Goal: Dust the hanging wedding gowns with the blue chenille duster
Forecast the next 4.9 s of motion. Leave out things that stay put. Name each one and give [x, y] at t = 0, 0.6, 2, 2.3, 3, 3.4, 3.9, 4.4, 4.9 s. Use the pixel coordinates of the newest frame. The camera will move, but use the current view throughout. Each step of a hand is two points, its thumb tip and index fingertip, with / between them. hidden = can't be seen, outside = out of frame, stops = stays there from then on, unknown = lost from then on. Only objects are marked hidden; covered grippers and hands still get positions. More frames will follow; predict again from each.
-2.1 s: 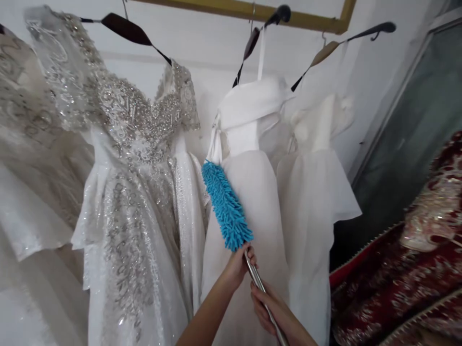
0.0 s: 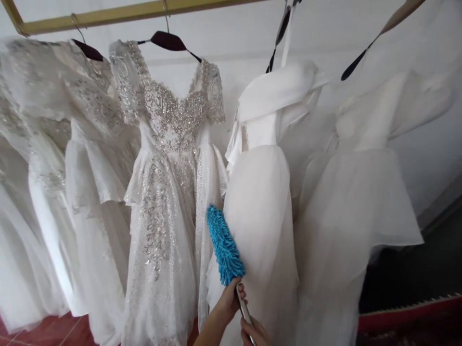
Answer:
blue chenille duster with metal handle: [229, 259] [247, 214] [275, 231] [316, 227] [304, 248] [305, 248] [309, 218] [300, 253] [302, 250]
left hand: [243, 272]/[239, 286] [264, 237]/[260, 252] [299, 272]/[289, 292] [343, 264]/[329, 279] [320, 270]/[314, 284] [323, 269]/[316, 282] [330, 244]/[319, 254] [318, 274]/[309, 284] [318, 272]/[310, 283]
right hand: [241, 314]/[243, 329] [259, 283]/[260, 297] unknown

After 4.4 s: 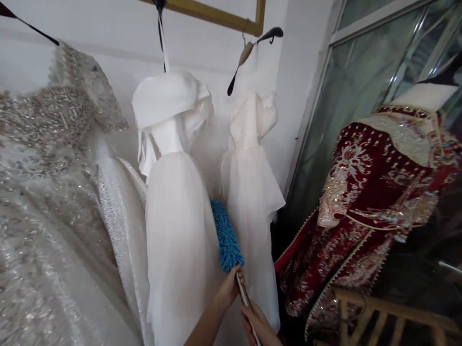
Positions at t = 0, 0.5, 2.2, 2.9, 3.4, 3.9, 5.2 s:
blue chenille duster with metal handle: [229, 249] [229, 246] [230, 224] [230, 254] [234, 242] [246, 198] [258, 208]
left hand: [243, 261]/[239, 275] [243, 260]/[240, 273] [246, 248]/[241, 254] [242, 269]/[238, 275] [248, 260]/[243, 264] [264, 215]/[257, 220] [279, 220]/[273, 228]

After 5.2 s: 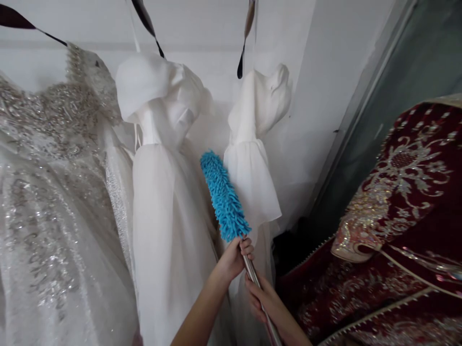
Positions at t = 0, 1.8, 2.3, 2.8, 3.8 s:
blue chenille duster with metal handle: [231, 215] [279, 205] [282, 218] [281, 236] [281, 207]
left hand: [248, 236]/[241, 243] [299, 239]/[289, 250] [297, 239]/[288, 243] [295, 254]/[287, 257] [295, 228]/[288, 233]
right hand: [246, 278]/[243, 280] [282, 286]/[272, 280] [285, 272]/[281, 275] [284, 281]/[281, 286] [282, 261]/[282, 267]

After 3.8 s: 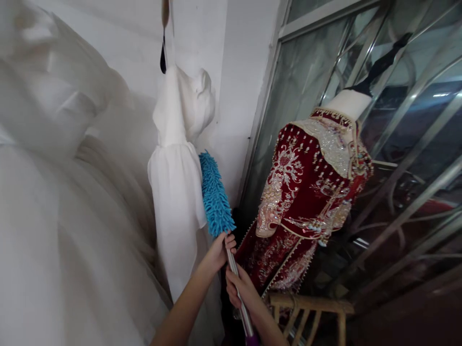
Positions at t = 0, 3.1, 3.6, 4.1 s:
left hand: [232, 229]/[227, 236] [226, 231]/[217, 243] [227, 232]/[218, 242] [229, 234]/[222, 242]

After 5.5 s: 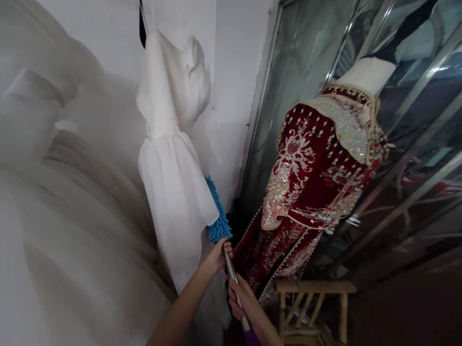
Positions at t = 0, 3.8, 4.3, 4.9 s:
blue chenille duster with metal handle: [220, 226] [145, 291] outside outside
left hand: [232, 235]/[226, 243] [165, 308]/[161, 325] outside unknown

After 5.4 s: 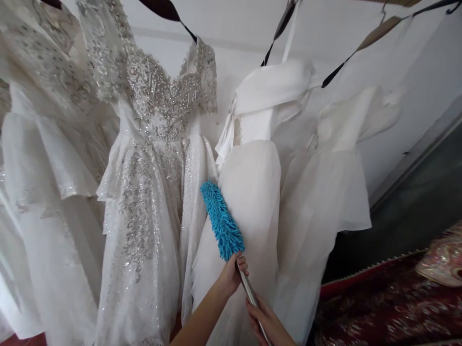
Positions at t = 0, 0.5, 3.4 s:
blue chenille duster with metal handle: [228, 235] [232, 239] [200, 207]
left hand: [244, 250]/[238, 259] [250, 253]/[243, 265] [206, 229]/[203, 234]
right hand: [245, 299]/[244, 305] [258, 305]/[251, 309] [189, 270]/[190, 276]

